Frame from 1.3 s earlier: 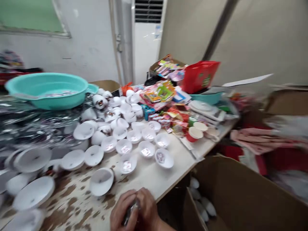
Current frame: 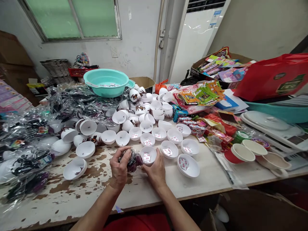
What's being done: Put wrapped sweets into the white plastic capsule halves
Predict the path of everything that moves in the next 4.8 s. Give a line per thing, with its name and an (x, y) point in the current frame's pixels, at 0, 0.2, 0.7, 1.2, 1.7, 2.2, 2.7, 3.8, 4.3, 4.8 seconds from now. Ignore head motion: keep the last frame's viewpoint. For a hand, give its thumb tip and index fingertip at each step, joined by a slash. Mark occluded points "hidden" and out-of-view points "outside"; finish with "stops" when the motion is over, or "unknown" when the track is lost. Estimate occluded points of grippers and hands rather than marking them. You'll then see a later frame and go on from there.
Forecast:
dark toy in clear plastic bag: (133, 160) (136, 162) (145, 180) (147, 183) (148, 184) (142, 182) (143, 181) (144, 179) (144, 177) hidden
plain white capsule half with sweet: (148, 156) (148, 163) (148, 188) (146, 189) (144, 189) (142, 190) (138, 189) (141, 189) (143, 187) (142, 181)
white capsule half with brown print: (126, 161) (126, 161) (126, 161) (126, 161) (126, 161) (126, 161) (121, 157) (112, 162) (115, 168) (135, 180)
left hand: (129, 150)/(129, 148) (132, 150)/(132, 149) (145, 173)/(147, 172) (149, 183)/(152, 167) (147, 184)/(152, 173) (135, 190)/(137, 168) (117, 163)/(119, 162) (117, 163)/(107, 152) (117, 174)/(112, 158) (137, 191)/(139, 167)
right hand: (143, 162)/(157, 147) (143, 170)/(152, 154) (141, 193)/(147, 166) (137, 189)/(142, 171) (137, 189)/(142, 171) (136, 188)/(141, 170) (137, 186)/(142, 171) (138, 183)/(142, 171) (138, 183)/(142, 169) (133, 186)/(135, 168)

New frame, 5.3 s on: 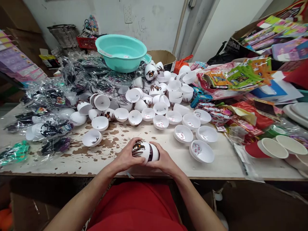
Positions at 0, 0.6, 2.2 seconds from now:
plain white capsule half with sweet: (154, 153) (157, 156) (155, 163)
white capsule half with brown print: (141, 151) (145, 153) (139, 158)
left hand: (143, 158)/(142, 140) (143, 163)/(146, 144) (145, 148)/(146, 146)
right hand: (147, 164)/(150, 143) (147, 164)/(149, 144) (148, 172)/(157, 151)

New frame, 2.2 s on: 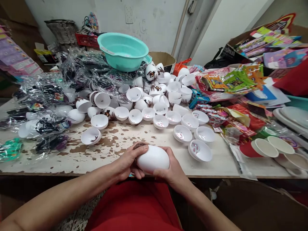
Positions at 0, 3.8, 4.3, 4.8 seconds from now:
white capsule half: (90, 136) (122, 133) stops
left hand: (148, 146)/(148, 145) (118, 130)/(119, 131) (116, 130)/(118, 135) (122, 129)/(124, 131)

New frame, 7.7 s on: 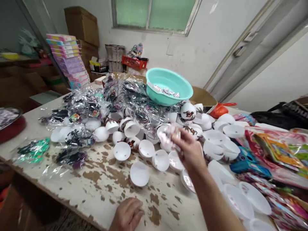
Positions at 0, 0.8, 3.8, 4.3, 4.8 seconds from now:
white capsule half: (140, 174) (140, 174) (179, 193) (166, 208) (166, 208)
handful of pink-white wrapped sweets: (169, 137) (170, 221) hidden hidden outside
left hand: (137, 213)/(139, 200) (142, 180)/(143, 176) (174, 199)/(168, 199) (196, 153)/(203, 154) (204, 153)/(198, 153)
right hand: (170, 136)/(173, 128) (169, 214)/(168, 202) unknown

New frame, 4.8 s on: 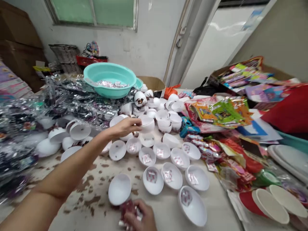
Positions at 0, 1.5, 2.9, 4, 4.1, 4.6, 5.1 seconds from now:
white capsule half: (146, 124) (87, 187) (75, 191) stops
white capsule half: (48, 148) (48, 148) (40, 159) (59, 189) (61, 187) (65, 185) (63, 185)
handful of pink-white wrapped sweets: (129, 213) (113, 214) (113, 204) (108, 213) stops
left hand: (141, 128)/(139, 130) (96, 188)/(94, 173) (46, 163)/(47, 165) (54, 198)/(60, 199) (59, 193)/(61, 195) (69, 191)/(67, 192) (70, 185)/(64, 190)
right hand: (124, 215)/(128, 213) (105, 208)/(115, 196) (107, 203)/(114, 197) (102, 211)/(111, 203) (101, 212)/(111, 205) (102, 212)/(111, 206) (103, 211)/(111, 205)

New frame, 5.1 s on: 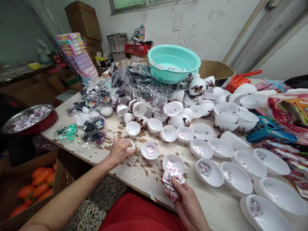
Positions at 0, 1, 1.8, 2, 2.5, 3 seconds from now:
white capsule half: (130, 146) (130, 150) (126, 140) (127, 156) (138, 153) (138, 151)
handful of pink-white wrapped sweets: (172, 179) hidden hidden hidden (151, 155) (145, 166)
left hand: (133, 148)/(129, 149) (133, 142)/(132, 146) (122, 139)/(123, 141) (119, 161)/(122, 162) (137, 165)/(141, 163) (124, 139)/(122, 137)
right hand: (170, 175)/(170, 175) (136, 164)/(129, 157) (138, 158)/(134, 153) (144, 153)/(140, 149) (147, 153)/(146, 154) (139, 163)/(140, 163)

